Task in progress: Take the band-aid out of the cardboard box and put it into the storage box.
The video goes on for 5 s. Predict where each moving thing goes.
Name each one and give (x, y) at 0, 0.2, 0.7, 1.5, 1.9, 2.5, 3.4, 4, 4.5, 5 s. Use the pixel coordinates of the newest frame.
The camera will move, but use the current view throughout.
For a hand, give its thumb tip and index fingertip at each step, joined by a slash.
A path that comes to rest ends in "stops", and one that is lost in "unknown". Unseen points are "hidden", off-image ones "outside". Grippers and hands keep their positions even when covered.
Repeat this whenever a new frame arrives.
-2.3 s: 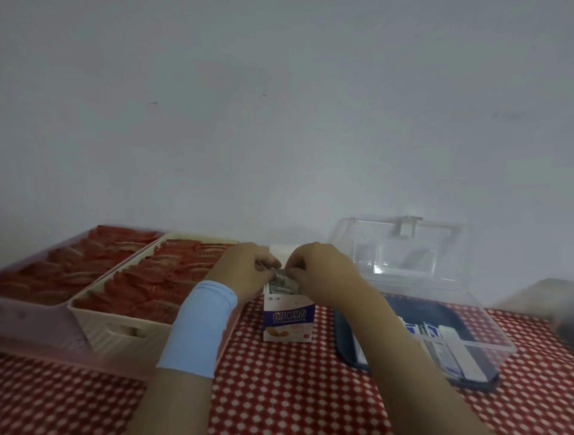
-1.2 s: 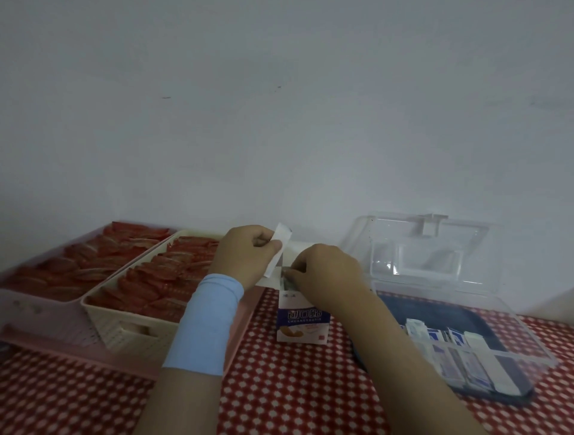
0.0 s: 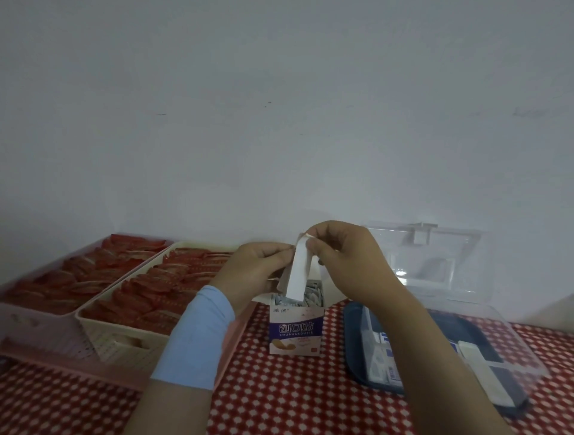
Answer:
bunch of wrapped band-aids: (296, 267) (295, 263) (302, 259) (446, 304) (512, 305) (451, 359) (457, 372) hidden hidden hidden
left hand: (294, 250)/(306, 255) (294, 244)/(310, 252) (303, 244)/(318, 247) (429, 290)/(432, 291) (468, 296)/(479, 299) (433, 371)/(411, 376) (454, 369)/(447, 348) (272, 274)/(288, 275) (267, 278)/(284, 272) (285, 273)/(285, 273)
right hand: (309, 237)/(300, 239) (311, 234)/(303, 233) (307, 236)/(309, 238) (430, 264)/(405, 250) (487, 272)/(480, 276) (440, 331)/(443, 333) (438, 314)/(458, 317) (316, 274)/(311, 279) (289, 287)/(292, 289) (289, 267)/(288, 259)

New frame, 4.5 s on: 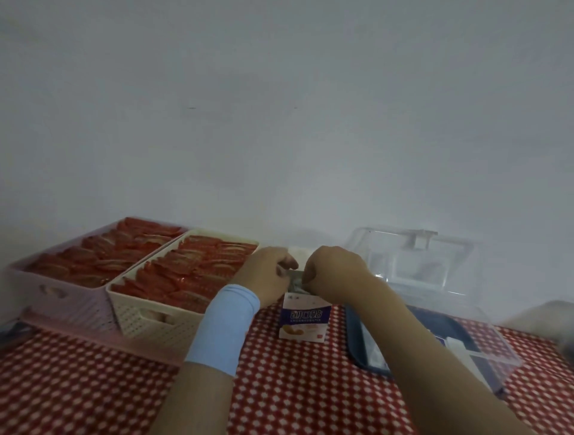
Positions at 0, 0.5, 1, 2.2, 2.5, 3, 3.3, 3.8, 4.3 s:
bunch of wrapped band-aids: hidden (300, 269) (297, 258) (283, 249) (281, 248) (293, 247) (313, 257) (297, 248) (299, 254)
left hand: (282, 268)/(297, 264) (299, 266)/(299, 265) (294, 247)/(294, 245) (291, 243)/(282, 241) (288, 242)/(281, 240) (302, 239)/(294, 241) (312, 243)/(319, 252) (297, 233)/(304, 235) (313, 246)/(307, 252)
right hand: (301, 279)/(303, 281) (304, 260)/(303, 253) (328, 245)/(325, 245) (302, 277)/(301, 283) (307, 266)/(300, 267) (339, 229)/(328, 229) (322, 230)/(310, 220) (285, 285)/(302, 253) (279, 288)/(296, 253)

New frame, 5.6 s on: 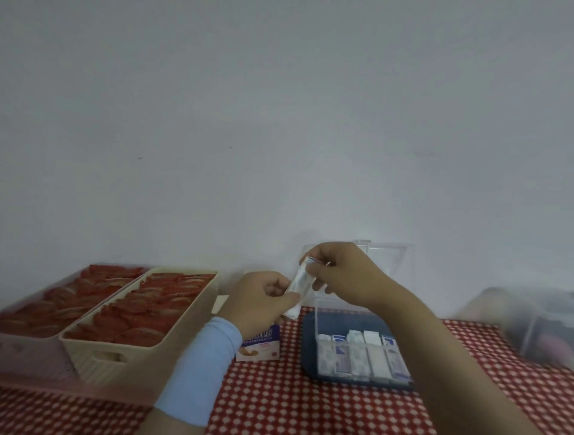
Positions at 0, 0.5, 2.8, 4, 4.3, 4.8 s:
bunch of wrapped band-aids: (301, 287) (336, 293) (341, 353) hidden hidden hidden
bunch of wrapped band-aids: hidden hidden hidden hidden (260, 293) (252, 272)
left hand: (298, 292)/(298, 296) (301, 323)/(291, 287) (314, 316)/(309, 335) (242, 292)/(258, 282) (254, 288)/(259, 278) (260, 271)/(260, 276)
right hand: (309, 263)/(302, 267) (346, 274)/(342, 282) (335, 331)/(339, 328) (260, 286)/(268, 289) (265, 284)/(261, 274) (265, 267)/(257, 265)

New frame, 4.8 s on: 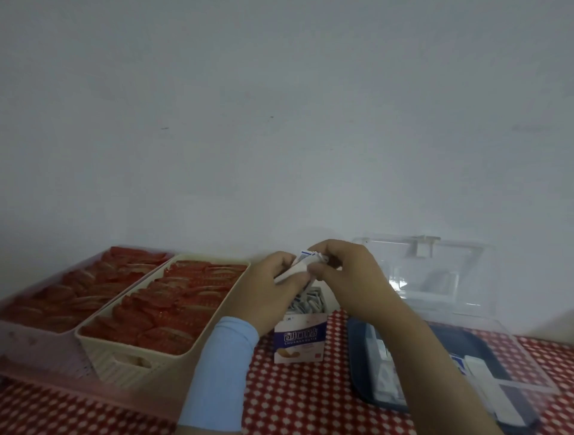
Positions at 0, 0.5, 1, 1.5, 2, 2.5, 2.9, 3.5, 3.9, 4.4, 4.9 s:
bunch of wrapped band-aids: (299, 270) (300, 290) (293, 275) (304, 286) (372, 314) (426, 315) (411, 374) (410, 383) (413, 385) (408, 382) (408, 382)
left hand: (309, 270)/(308, 275) (304, 279)/(315, 285) (291, 265)/(309, 265) (303, 265)/(320, 267) (381, 304)/(380, 301) (416, 321)/(411, 313) (423, 388)/(400, 381) (412, 377)/(393, 380) (413, 372)/(406, 375) (311, 300)/(312, 287) (308, 314)/(300, 278)
right hand: (313, 265)/(304, 262) (310, 275)/(293, 257) (285, 313)/(299, 256) (299, 296)/(305, 274) (379, 289)/(376, 293) (427, 293)/(428, 300) (408, 343)/(412, 350) (401, 345)/(403, 335) (409, 351)/(419, 358) (347, 276)/(338, 279) (307, 295)/(318, 292)

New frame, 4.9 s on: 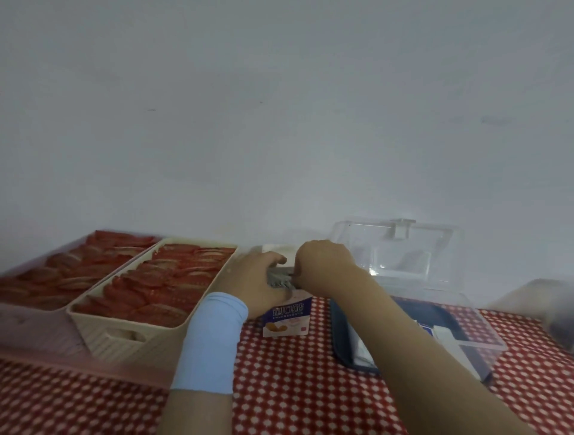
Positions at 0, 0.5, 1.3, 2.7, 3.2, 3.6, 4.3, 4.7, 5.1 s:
bunch of wrapped band-aids: hidden (289, 271) (297, 255) (262, 245) (311, 263) (340, 264) (393, 277) (403, 298) (395, 293)
left hand: (295, 290)/(287, 258) (285, 267)/(288, 260) (292, 238)/(292, 246) (268, 241)/(266, 245) (304, 251)/(320, 250) (328, 252)/(346, 253) (389, 272)/(379, 268) (410, 302)/(402, 286) (400, 294)/(400, 282)
right hand: (294, 274)/(304, 271) (292, 260)/(294, 256) (311, 233)/(300, 228) (316, 229)/(311, 236) (307, 232)/(302, 236) (325, 315)/(347, 278) (360, 314)/(382, 288) (389, 266)/(376, 252) (383, 264)/(371, 249)

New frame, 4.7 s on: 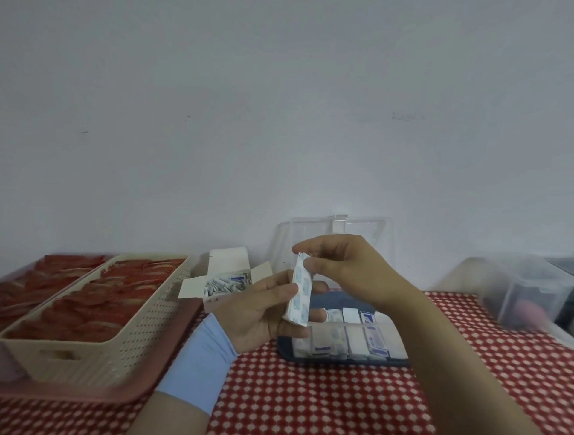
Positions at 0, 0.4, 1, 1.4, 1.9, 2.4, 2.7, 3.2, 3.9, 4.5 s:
bunch of wrapped band-aids: (300, 289) (292, 285) (320, 282) (341, 315) (334, 333) (340, 334) (339, 336) (355, 339) (354, 339) hidden
left hand: (307, 292)/(320, 278) (300, 285)/(315, 275) (321, 282)/(316, 281) (337, 345)/(315, 335) (334, 335)/(310, 335) (343, 340)/(329, 338) (345, 345)/(328, 340) (355, 340)/(337, 347) (349, 315)/(356, 302) (229, 287)/(227, 262)
right hand: (307, 261)/(295, 249) (301, 259)/(291, 246) (327, 263)/(324, 266) (340, 286)/(339, 290) (335, 313)/(338, 313) (335, 299)/(351, 304) (352, 303)/(335, 310) (365, 304)/(345, 304) (367, 293)/(355, 299) (246, 266)/(237, 266)

